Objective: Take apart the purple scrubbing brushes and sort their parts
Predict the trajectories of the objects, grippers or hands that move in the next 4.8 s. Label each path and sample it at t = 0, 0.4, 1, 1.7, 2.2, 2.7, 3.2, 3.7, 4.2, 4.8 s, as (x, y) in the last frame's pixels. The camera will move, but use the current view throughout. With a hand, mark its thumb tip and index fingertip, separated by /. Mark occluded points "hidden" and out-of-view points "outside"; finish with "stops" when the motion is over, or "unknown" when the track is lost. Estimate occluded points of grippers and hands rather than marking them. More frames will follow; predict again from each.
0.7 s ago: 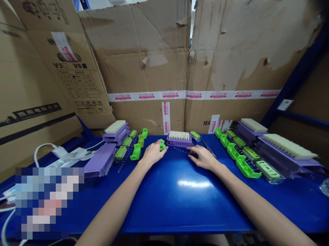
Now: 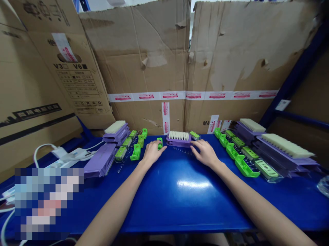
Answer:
green and clear plastic brush insert: (195, 136) (195, 136) (196, 132) (155, 155) (109, 171) (112, 171) (112, 169) stops
left hand: (165, 146)/(162, 144) (167, 146)/(163, 144) (169, 144)/(166, 137) (151, 160)/(153, 153) (110, 174)/(106, 170) (113, 176)/(107, 171) (110, 177)/(110, 170) (114, 173)/(112, 166) (155, 153)/(154, 145) (161, 154)/(161, 146)
right hand: (191, 146)/(190, 143) (197, 140)/(197, 136) (200, 137)/(199, 132) (180, 158)/(174, 149) (179, 158)/(173, 151) (180, 158)/(174, 150) (181, 158)/(175, 150) (181, 157)/(175, 150) (183, 155)/(178, 149) (190, 151)/(188, 146)

